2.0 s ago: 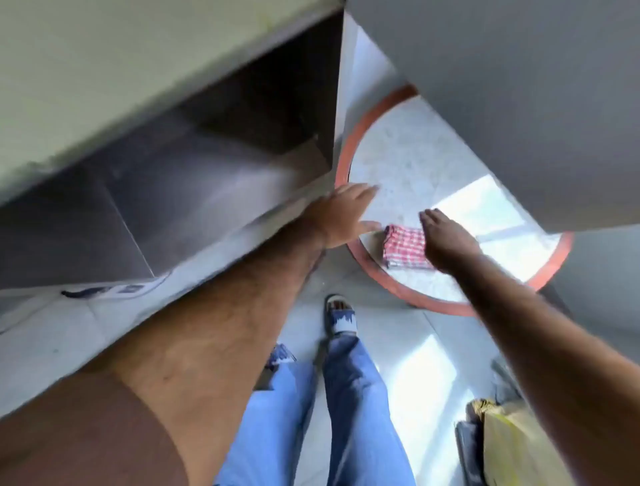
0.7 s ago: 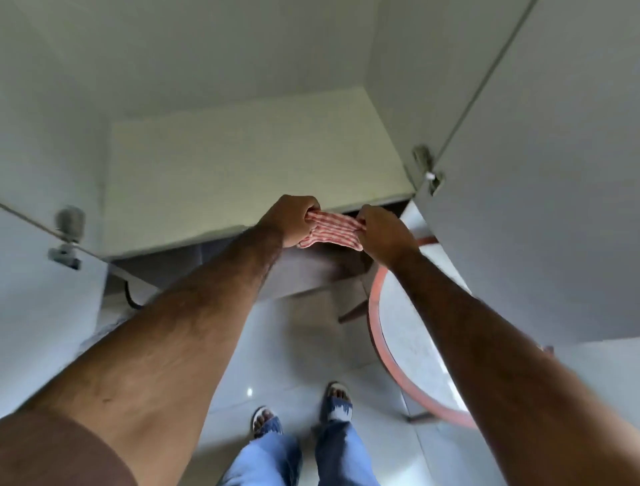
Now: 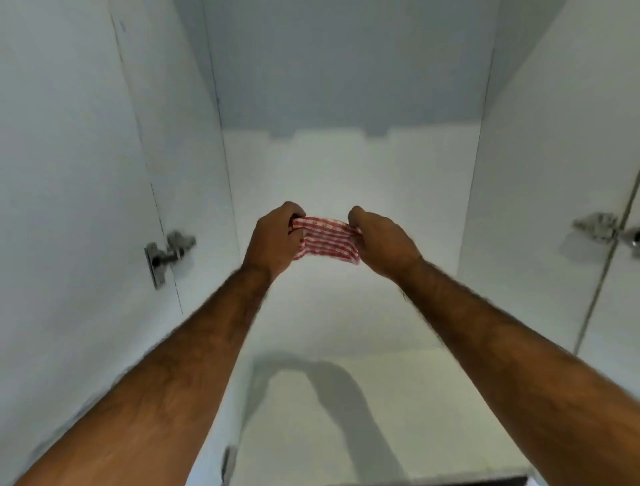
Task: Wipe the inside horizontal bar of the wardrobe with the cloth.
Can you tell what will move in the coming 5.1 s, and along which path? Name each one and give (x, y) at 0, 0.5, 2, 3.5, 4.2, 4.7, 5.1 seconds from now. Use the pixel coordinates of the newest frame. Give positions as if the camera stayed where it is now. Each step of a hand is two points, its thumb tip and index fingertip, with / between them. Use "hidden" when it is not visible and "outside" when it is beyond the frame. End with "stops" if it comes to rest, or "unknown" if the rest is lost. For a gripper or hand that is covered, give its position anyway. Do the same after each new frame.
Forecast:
red and white checkered cloth: (327, 240) outside outside outside outside outside outside
left hand: (300, 229)/(303, 220) outside outside outside outside outside outside
right hand: (345, 235)/(357, 231) outside outside outside outside outside outside

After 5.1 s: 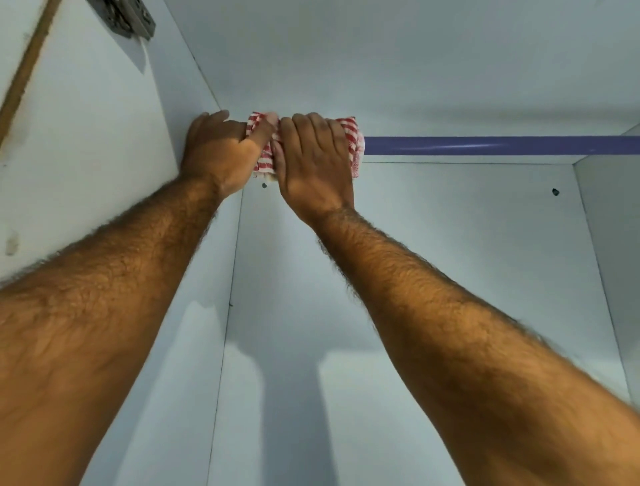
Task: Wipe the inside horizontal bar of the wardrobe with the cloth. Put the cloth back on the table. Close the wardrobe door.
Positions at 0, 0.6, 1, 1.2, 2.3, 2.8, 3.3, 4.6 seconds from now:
red and white checkered cloth: (303, 144) (346, 144) hidden hidden hidden hidden hidden hidden
left hand: (267, 111)/(250, 143) (290, 134)/(284, 138) (343, 423)/(321, 411) outside unknown
right hand: (278, 146)/(290, 128) (356, 175)/(386, 168) (458, 438)/(468, 449) outside unknown

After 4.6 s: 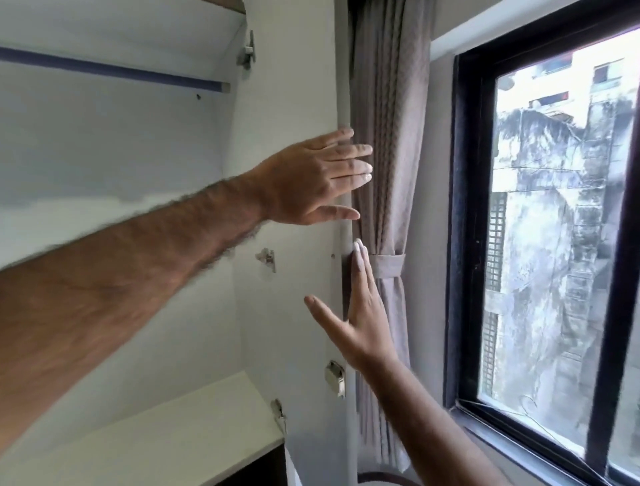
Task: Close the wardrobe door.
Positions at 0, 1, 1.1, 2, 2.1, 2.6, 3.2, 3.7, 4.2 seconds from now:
wooden wardrobe door with lock: (300, 251) (185, 245) (185, 246) (158, 233) (158, 233) (158, 233) (158, 233) (193, 230) (199, 241)
left hand: (358, 207)/(365, 164) (107, 215)/(104, 174) (107, 214)/(104, 175) outside outside unknown
right hand: (307, 294)/(358, 241) (98, 301)/(111, 259) (100, 299)/(111, 259) outside outside unknown

